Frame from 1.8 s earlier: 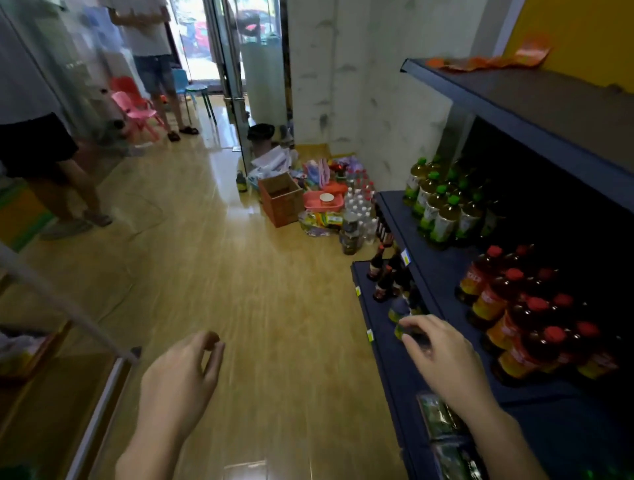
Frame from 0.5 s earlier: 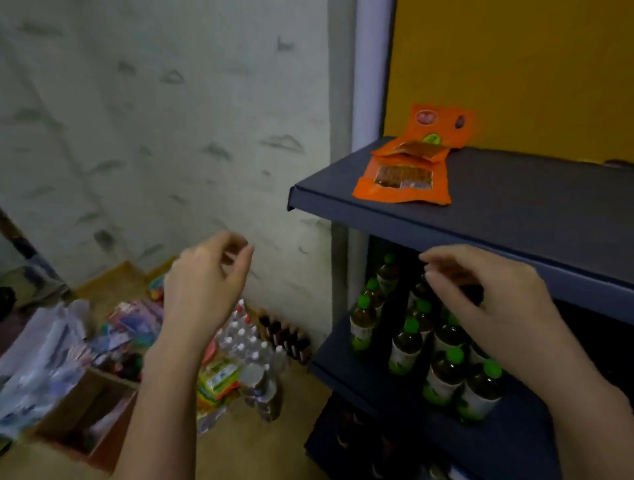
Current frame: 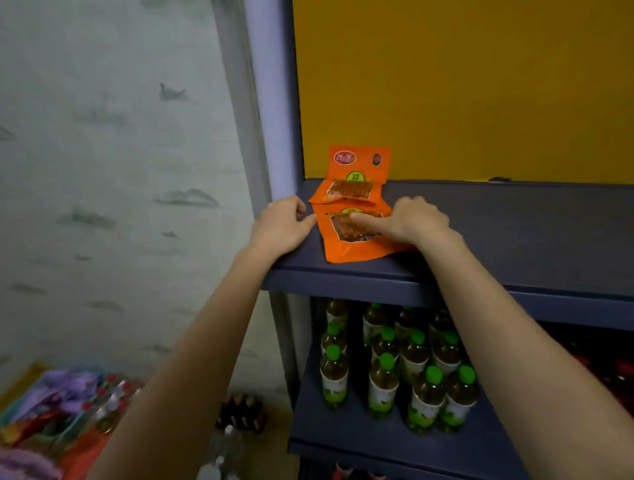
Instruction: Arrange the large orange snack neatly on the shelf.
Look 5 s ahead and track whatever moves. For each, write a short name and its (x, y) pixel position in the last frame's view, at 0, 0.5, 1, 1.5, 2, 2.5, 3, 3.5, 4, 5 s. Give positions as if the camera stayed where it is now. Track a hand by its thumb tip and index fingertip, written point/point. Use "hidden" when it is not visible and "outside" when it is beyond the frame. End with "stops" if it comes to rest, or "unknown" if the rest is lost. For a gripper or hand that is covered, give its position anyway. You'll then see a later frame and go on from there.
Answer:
large orange snack packet with yellow sticker: (357, 230) (409, 239) (525, 241) outside outside hidden hidden hidden hidden hidden
large orange snack packet with portrait logo: (352, 181) (357, 188) (368, 193) (476, 182) outside outside outside outside hidden hidden
left hand: (314, 214)/(303, 212) (357, 180)/(319, 191) (371, 196)/(356, 204) (470, 174)/(478, 163) outside outside outside unknown
right hand: (350, 215)/(400, 211) (414, 225)/(442, 233) (555, 222)/(564, 232) outside unknown

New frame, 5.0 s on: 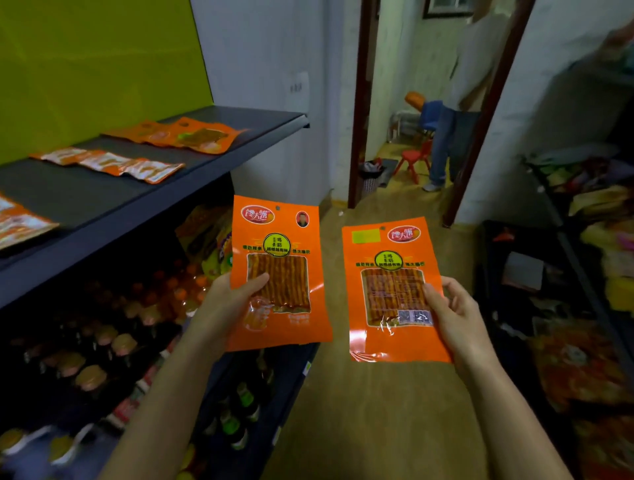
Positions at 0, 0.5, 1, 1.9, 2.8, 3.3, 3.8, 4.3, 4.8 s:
large orange snack packet with yellow sticker: (394, 292) (381, 177) (328, 113) (261, 114) (245, 130) (249, 130) (246, 120) stops
large orange snack packet with portrait logo: (278, 276) (302, 183) (265, 102) (206, 119) (205, 111) stops
left hand: (268, 270)/(269, 268) (311, 170)/(312, 168) (273, 94)/(281, 91) (221, 106)/(212, 113) (222, 112)/(225, 110) (232, 113)/(226, 108) (233, 93)/(224, 91) (169, 121)/(151, 120) (168, 135)/(161, 130)
right hand: (425, 281)/(420, 279) (403, 155)/(400, 156) (347, 97)/(345, 97) (274, 90)/(268, 94) (258, 104)/(256, 103) (255, 104)/(245, 103) (257, 85)/(247, 84) (203, 109)/(189, 105) (203, 119)/(191, 115)

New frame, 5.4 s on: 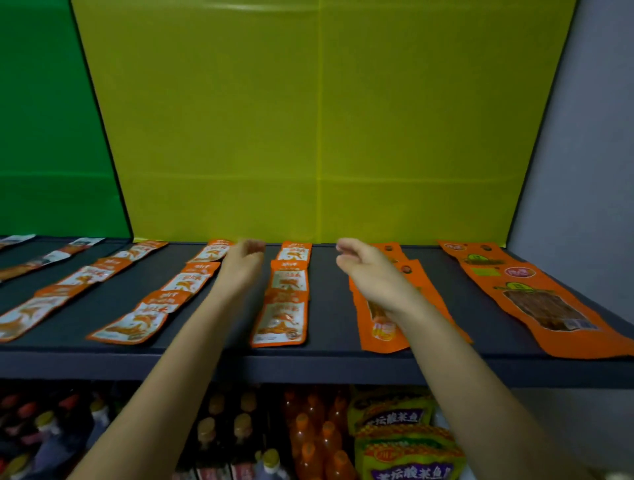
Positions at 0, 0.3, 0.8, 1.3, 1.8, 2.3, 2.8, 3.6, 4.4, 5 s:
left hand: (262, 255)/(273, 248) (267, 271)/(276, 264) (269, 272)/(274, 267) (178, 229)/(194, 221) (171, 266)/(173, 252) (136, 277)/(147, 264) (104, 269)/(122, 251) (76, 253)/(95, 255) (51, 272)/(78, 267) (8, 296)/(38, 287)
right hand: (337, 255)/(335, 239) (297, 266)/(305, 257) (296, 267)/(302, 260) (239, 241)/(244, 240) (182, 267)/(167, 268) (158, 282)/(177, 270) (151, 266)/(173, 244) (108, 254)/(123, 257) (81, 265)/(94, 264) (35, 299)/(66, 282)

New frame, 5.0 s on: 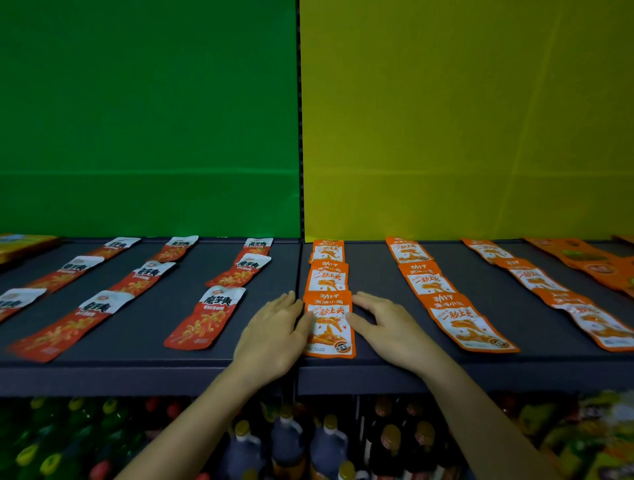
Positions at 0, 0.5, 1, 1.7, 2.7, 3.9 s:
left hand: (313, 305)/(308, 293) (261, 270)/(270, 260) (210, 271)/(218, 263) (192, 298)/(200, 303) (70, 279)/(86, 268) (106, 294)/(119, 285)
right hand: (341, 307)/(339, 288) (324, 280)/(324, 258) (238, 273)/(246, 270) (226, 297)/(240, 298) (114, 295)/(145, 270) (106, 298)/(135, 273)

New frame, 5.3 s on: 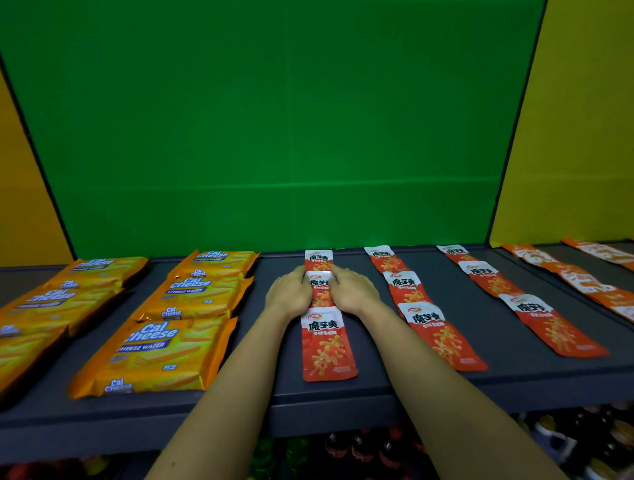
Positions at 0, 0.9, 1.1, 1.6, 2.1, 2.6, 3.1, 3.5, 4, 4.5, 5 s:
left hand: (307, 271)/(309, 269) (319, 334)/(306, 304) (318, 329)/(304, 303) (128, 287)/(139, 282) (139, 303)/(151, 293) (138, 327)/(147, 297) (145, 290)/(150, 274) (165, 277)/(176, 268) (162, 274)/(175, 270) outside/(6, 282) outside
right hand: (331, 275)/(331, 263) (338, 337)/(339, 303) (339, 337)/(338, 305) (262, 295)/(260, 276) (198, 296)/(201, 289) (205, 316)/(203, 293) (217, 286)/(241, 278) (229, 276)/(234, 267) (233, 270)/(230, 269) (112, 279)/(116, 267) outside/(11, 330)

